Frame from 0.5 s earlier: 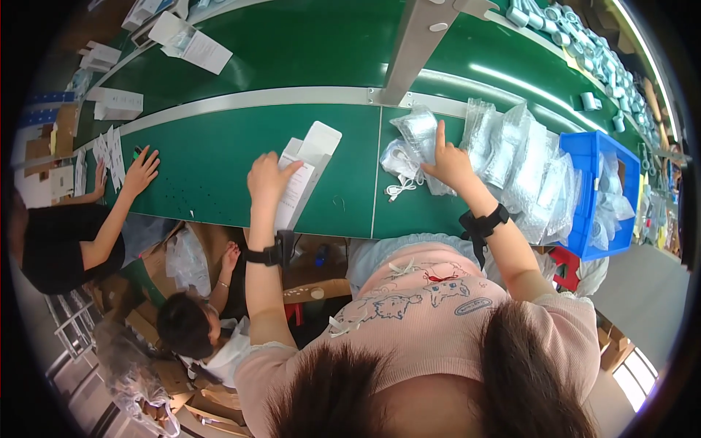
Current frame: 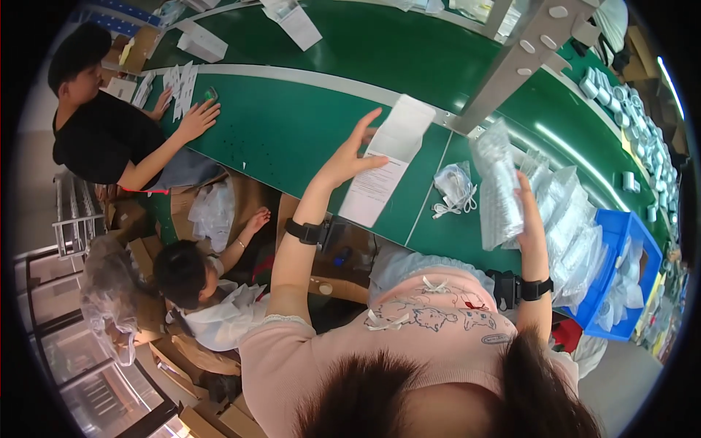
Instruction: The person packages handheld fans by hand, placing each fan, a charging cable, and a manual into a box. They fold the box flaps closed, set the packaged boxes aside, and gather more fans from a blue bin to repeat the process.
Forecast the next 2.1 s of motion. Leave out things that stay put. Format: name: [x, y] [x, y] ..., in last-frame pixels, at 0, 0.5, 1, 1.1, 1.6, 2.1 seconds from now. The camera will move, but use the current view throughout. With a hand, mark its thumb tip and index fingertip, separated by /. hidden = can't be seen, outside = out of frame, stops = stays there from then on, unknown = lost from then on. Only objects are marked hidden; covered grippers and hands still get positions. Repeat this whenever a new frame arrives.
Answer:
white cardboard box: [381, 170] [433, 170] [445, 176] [427, 151] [389, 138] [397, 144]
bubble-wrapped handheld fan: [498, 186] [494, 169] [483, 168] [464, 146] [401, 139] [405, 133]
small fan part in clear plastic bag: [453, 182] [453, 182] [453, 182] [453, 182] [448, 175] [414, 150]
left hand: [386, 158]/[382, 123] [438, 193]/[419, 147] [460, 194]/[436, 157] [441, 178]/[407, 146] [406, 167]/[373, 147] [381, 142]/[375, 141]
right hand: [512, 189]/[509, 166] [528, 190]/[515, 138] [456, 160]/[468, 138] [446, 118]/[450, 106] [453, 176]/[460, 157] [435, 158]/[438, 146]

